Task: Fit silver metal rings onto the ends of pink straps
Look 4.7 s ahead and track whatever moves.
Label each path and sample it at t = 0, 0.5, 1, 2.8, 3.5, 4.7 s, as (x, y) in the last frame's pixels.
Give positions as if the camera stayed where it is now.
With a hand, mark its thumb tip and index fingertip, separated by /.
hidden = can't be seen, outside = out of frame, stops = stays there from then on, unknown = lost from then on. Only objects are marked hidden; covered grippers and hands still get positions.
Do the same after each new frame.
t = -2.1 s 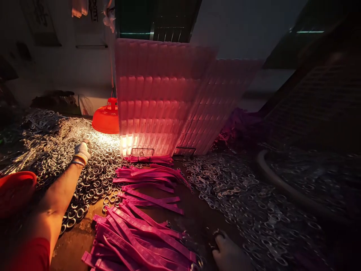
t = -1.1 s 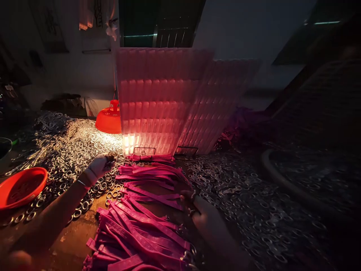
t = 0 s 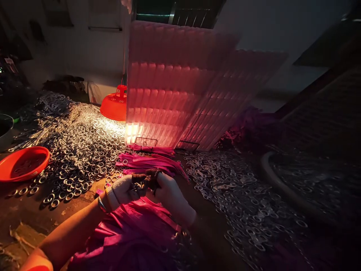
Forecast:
handful of silver metal rings: (142, 191) (144, 191) (149, 198) hidden hidden hidden
silver metal clasp: (146, 182) (152, 181) (158, 185) (178, 193) (158, 195) (171, 208)
pink strap: hidden hidden hidden (144, 180) (131, 184) (144, 199)
right hand: (155, 187)/(145, 174) (166, 190)/(156, 173) (170, 189)/(165, 180) (190, 201)/(183, 195) (173, 205)/(170, 204) (205, 190)/(201, 189)

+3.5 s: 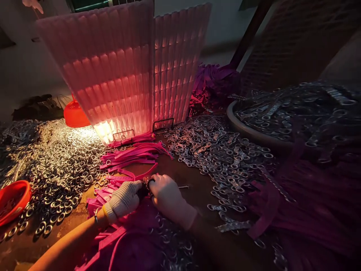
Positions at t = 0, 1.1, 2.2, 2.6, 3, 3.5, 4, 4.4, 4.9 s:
handful of silver metal rings: hidden hidden (139, 206) hidden hidden hidden (105, 171) (126, 205) (126, 207)
silver metal clasp: (147, 184) (161, 191) hidden hidden hidden hidden hidden hidden hidden
pink strap: (120, 185) (136, 193) hidden hidden hidden hidden hidden hidden hidden
silver metal clasp: hidden (181, 160) (150, 192) (150, 190) (146, 182) (146, 180) (147, 174) (134, 184) (142, 184)
right hand: (155, 190)/(153, 190) (184, 164)/(182, 164) (153, 186)/(148, 175) (150, 186)/(147, 178) (149, 188)/(140, 180) (146, 179)/(140, 172) (147, 173)/(144, 169) (138, 188)/(130, 178) (142, 181)/(142, 173)

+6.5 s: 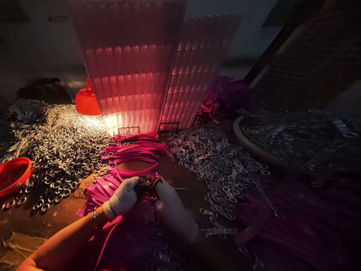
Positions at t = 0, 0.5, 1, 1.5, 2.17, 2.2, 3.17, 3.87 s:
handful of silver metal rings: hidden (142, 190) (136, 192) (130, 194) hidden hidden hidden (131, 202)
silver metal clasp: (150, 186) (157, 183) (174, 164) (146, 181) (142, 189) (141, 189) (158, 184) (157, 193)
pink strap: (135, 174) (135, 174) (137, 172) (118, 178) (116, 182) (115, 182) (130, 181) (126, 189)
left hand: (142, 189)/(144, 194) (154, 175)/(152, 181) (165, 162)/(163, 163) (143, 177)/(142, 187) (134, 196)/(139, 197) (134, 196)/(139, 198) unknown
right hand: (158, 195)/(147, 185) (158, 189)/(160, 190) (173, 170)/(168, 166) (156, 190)/(150, 188) (152, 194)/(146, 192) (151, 194)/(145, 191) (164, 179)/(165, 177) (182, 164)/(178, 160)

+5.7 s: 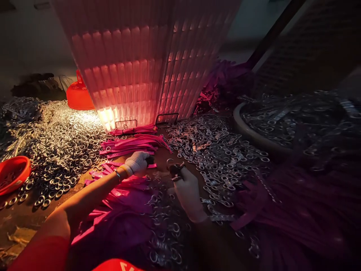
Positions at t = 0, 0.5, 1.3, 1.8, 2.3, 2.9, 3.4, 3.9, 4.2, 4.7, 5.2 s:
handful of silver metal rings: hidden (135, 172) hidden hidden hidden (127, 193) (126, 199) (130, 214) (133, 223) (121, 199) (124, 198)
silver metal clasp: (170, 166) (154, 168) (141, 183) (140, 193) (159, 177) (155, 177) hidden hidden hidden hidden hidden
pink strap: hidden (124, 166) (113, 174) (115, 178) (130, 173) (128, 176) hidden hidden hidden hidden hidden
silver metal clasp: hidden hidden hidden hidden hidden (183, 152) (150, 181) (146, 197) (150, 206) (147, 212) (132, 202)
right hand: (169, 169)/(165, 172) (161, 177)/(152, 173) (150, 189)/(146, 189) (145, 199)/(146, 194) (166, 178)/(167, 176) (187, 149)/(189, 146) (156, 181)/(149, 171) (152, 205)/(145, 186) (156, 205)/(149, 185) (149, 216)/(148, 210) (136, 208)/(128, 199)

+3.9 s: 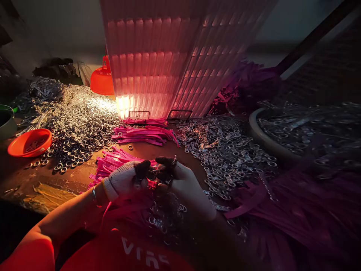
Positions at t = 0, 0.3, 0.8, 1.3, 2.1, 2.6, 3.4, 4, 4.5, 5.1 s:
handful of silver metal rings: (139, 181) (142, 186) (131, 170) (134, 169) (139, 168) hidden hidden hidden hidden hidden
silver metal clasp: (155, 170) (159, 176) (160, 179) (144, 175) (153, 161) (178, 157) (157, 160) (162, 171) (158, 174) (167, 167)
pink strap: hidden hidden hidden hidden hidden hidden (135, 151) (138, 154) (133, 158) (140, 160)
left hand: (151, 163)/(153, 171) (156, 179)/(155, 180) (137, 166)/(143, 163) (142, 178)/(145, 176) (150, 156)/(145, 163) unknown
right hand: (159, 176)/(155, 161) (162, 177)/(158, 161) (157, 181)/(156, 178) (145, 177)/(138, 169) (154, 170)/(154, 171) (179, 156)/(174, 152) (165, 166)/(161, 166) (162, 172)/(158, 166) (159, 180)/(159, 178) (171, 170)/(171, 172)

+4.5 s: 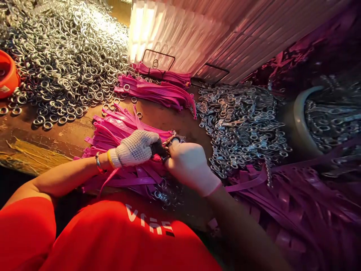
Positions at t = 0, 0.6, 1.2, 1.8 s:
handful of silver metal rings: hidden hidden (153, 139) (150, 151)
silver metal clasp: (167, 145) (179, 139) (176, 136) (176, 136)
pink strap: (138, 122) (146, 125) (143, 126) (143, 126)
left hand: (156, 147)/(157, 153) (140, 122)/(144, 120) (170, 127)/(165, 134) (169, 141)/(161, 148)
right hand: (170, 154)/(170, 151) (190, 145)/(186, 146) (203, 121)/(206, 120) (201, 124)/(203, 122)

